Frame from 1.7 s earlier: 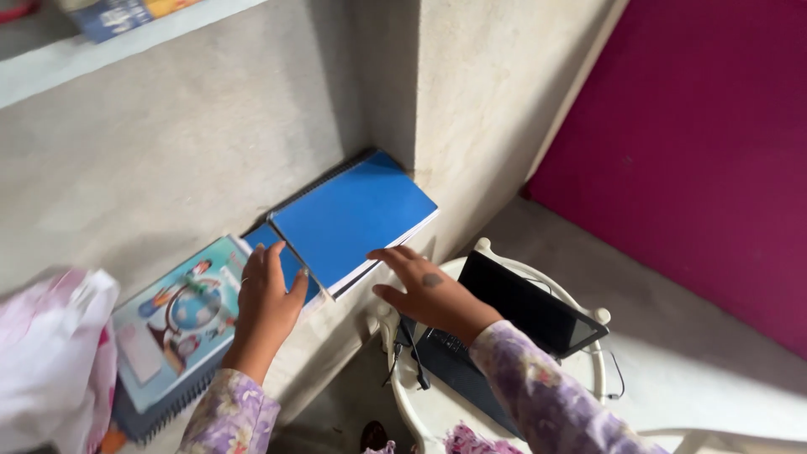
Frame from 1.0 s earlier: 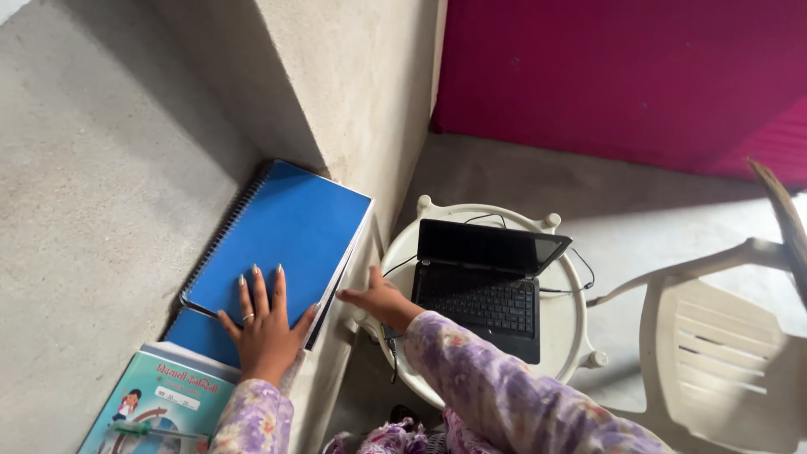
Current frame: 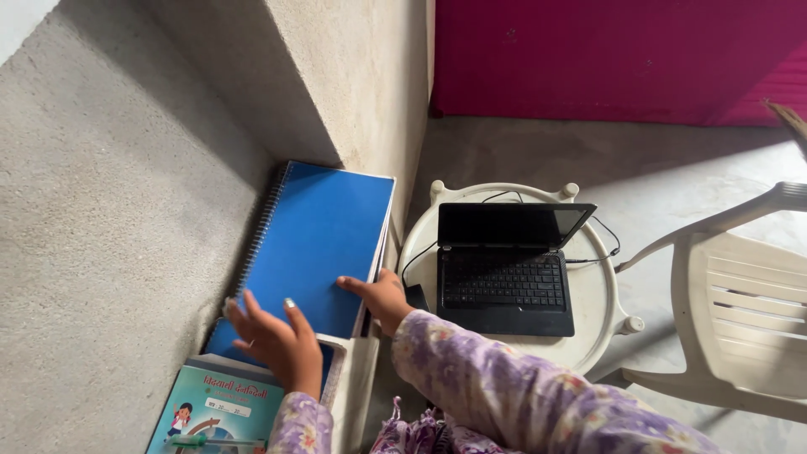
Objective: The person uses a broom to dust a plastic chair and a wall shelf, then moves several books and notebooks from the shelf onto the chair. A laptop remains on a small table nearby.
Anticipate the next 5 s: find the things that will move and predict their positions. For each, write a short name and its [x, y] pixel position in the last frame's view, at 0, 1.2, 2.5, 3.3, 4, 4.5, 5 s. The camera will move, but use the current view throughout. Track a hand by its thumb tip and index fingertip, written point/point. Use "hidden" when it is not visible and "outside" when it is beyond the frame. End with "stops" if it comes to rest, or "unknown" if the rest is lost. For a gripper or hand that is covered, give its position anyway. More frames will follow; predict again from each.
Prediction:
blue spiral notebook bundle: [315, 248] [381, 236] outside outside outside outside outside
left hand: [292, 301]/[247, 288] [276, 295]/[269, 287] outside outside outside outside outside
right hand: [341, 280]/[354, 281] [416, 272]/[416, 259] outside outside outside outside outside

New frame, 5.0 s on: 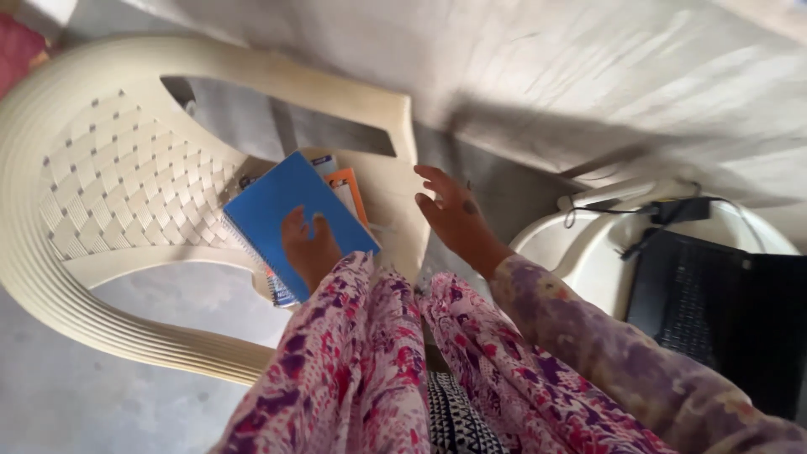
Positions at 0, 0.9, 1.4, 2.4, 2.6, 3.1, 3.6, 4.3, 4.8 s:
left hand: [316, 216]/[299, 210] outside outside outside outside outside outside outside outside
right hand: [419, 197]/[417, 168] outside outside outside outside outside outside outside outside

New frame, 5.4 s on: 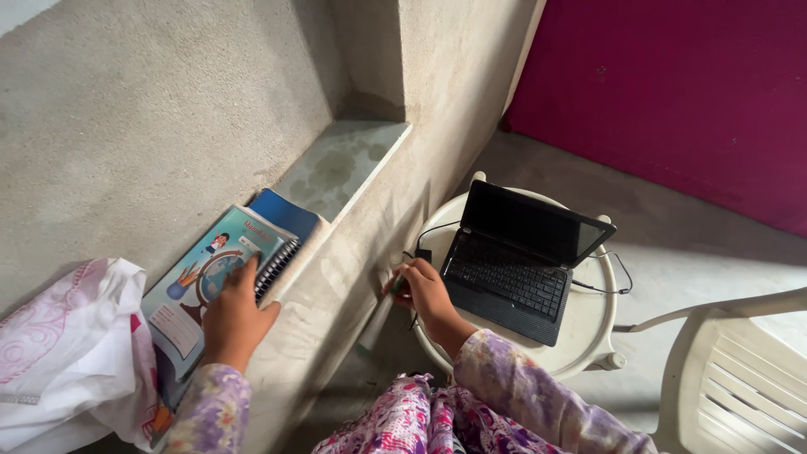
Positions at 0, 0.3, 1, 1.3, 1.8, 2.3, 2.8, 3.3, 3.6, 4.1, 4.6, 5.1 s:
book stack with globe cover: [221, 288] [217, 282] [231, 284] [232, 287] [270, 284] [278, 286] [287, 289] [289, 299] [310, 306] [411, 361] [450, 447] outside
green-capped pen: [382, 309] [386, 346] [330, 354] [320, 364] [351, 343] [349, 342] [361, 343] [377, 335] [413, 323] [544, 349] [588, 400] [566, 439]
left hand: [276, 304]/[252, 253] [270, 300]/[250, 248] [280, 313]/[248, 265] [261, 308]/[245, 274] [227, 305]/[202, 282] [257, 299]/[222, 272] [237, 286]/[221, 294] [210, 280]/[241, 290] [250, 320]/[261, 312] [384, 403]/[372, 391] outside outside
right hand: [408, 266]/[396, 273] [321, 286]/[330, 288] [271, 287]/[284, 307] [266, 296]/[288, 312] [308, 280]/[313, 286] [303, 283]/[322, 272] [310, 284]/[321, 272] [323, 285]/[321, 268] [345, 275]/[357, 261] [456, 332]/[451, 318] [493, 417]/[483, 398] outside

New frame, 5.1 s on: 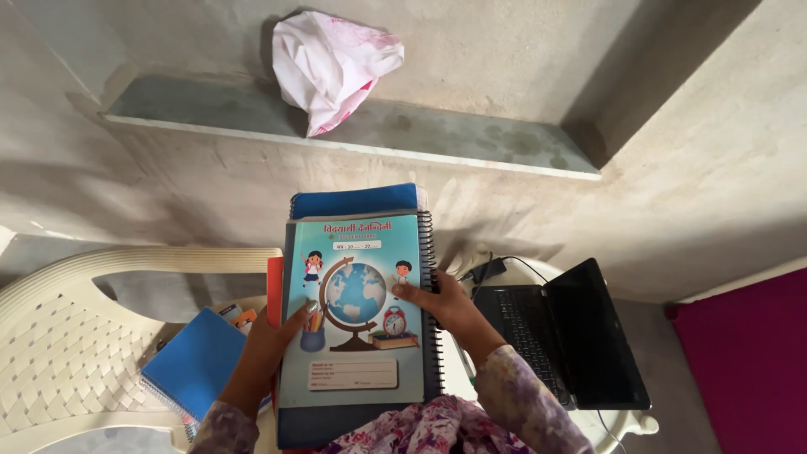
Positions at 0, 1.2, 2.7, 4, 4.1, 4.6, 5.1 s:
book stack with globe cover: [356, 306] [338, 266] [342, 440] [306, 383] [304, 374] [294, 353] [283, 346]
green-capped pen: [465, 363] [447, 329] [462, 410] [402, 371] [399, 365] hidden hidden
left hand: [308, 308]/[310, 307] [301, 277]/[302, 283] [288, 443]/[283, 433] [292, 407]/[291, 414] [290, 399]/[288, 403] [266, 392]/[272, 389] [264, 370]/[266, 375]
right hand: [398, 288]/[404, 285] [382, 257]/[385, 261] [373, 372]/[372, 369] [339, 357]/[346, 361] [337, 351]/[343, 355] [312, 337]/[318, 332] [300, 332]/[303, 322]

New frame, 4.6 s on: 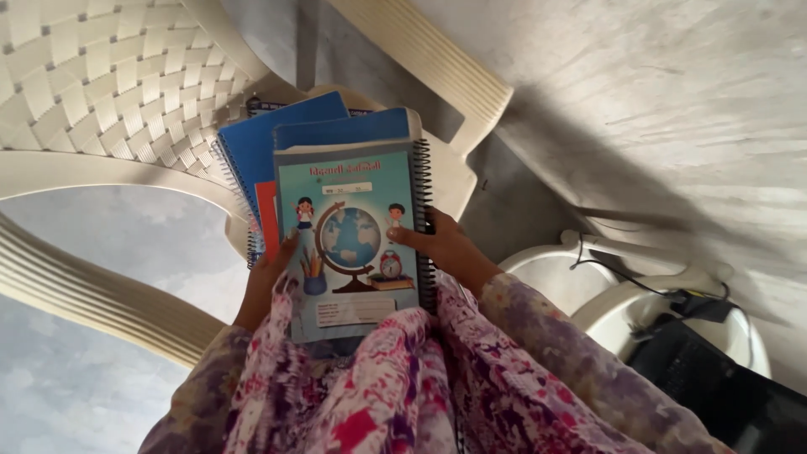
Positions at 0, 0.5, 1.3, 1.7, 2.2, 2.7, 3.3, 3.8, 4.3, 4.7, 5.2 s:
book stack with globe cover: [353, 237] [343, 206] [324, 194] [330, 186] stops
green-capped pen: hidden hidden hidden [402, 190] [401, 189] [301, 126] [283, 130] [299, 160] [294, 162] [293, 193] [293, 193]
left hand: [285, 241]/[296, 239] [301, 211]/[300, 216] [296, 208]/[248, 205] [372, 202]/[376, 193] [380, 213]/[386, 212] [268, 148]/[266, 138] [262, 158]/[258, 148] [263, 177]/[264, 167] [280, 178]/[264, 161] [295, 187]/[266, 155] [461, 252]/[446, 210]
right hand: [392, 232]/[401, 224] [375, 200]/[385, 187] [378, 195]/[395, 165] [391, 182]/[390, 177] [409, 172]/[405, 160] [404, 184]/[405, 165] [398, 178]/[398, 163] [396, 182]/[397, 170] [408, 191]/[407, 181] [440, 223]/[444, 208] [525, 315]/[530, 296]

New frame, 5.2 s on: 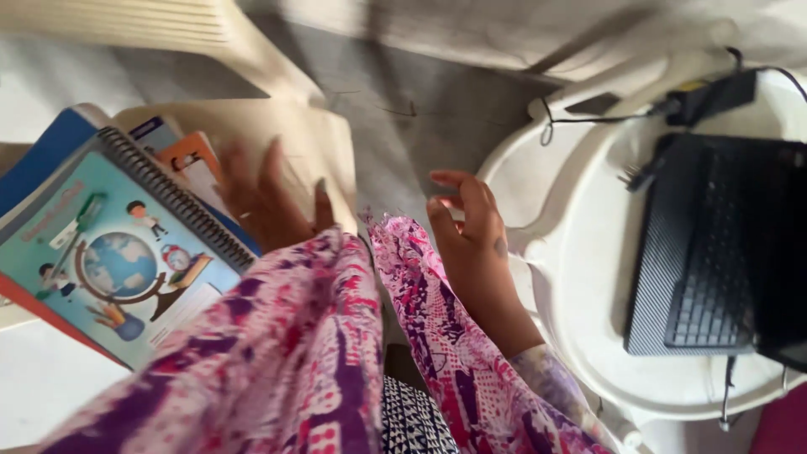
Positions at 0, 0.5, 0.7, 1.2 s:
left hand: [318, 176]/[267, 139] [520, 287]/[535, 231] [607, 353]/[640, 296] outside
right hand: [436, 203]/[437, 178] [556, 295]/[553, 270] [613, 363]/[606, 324] outside

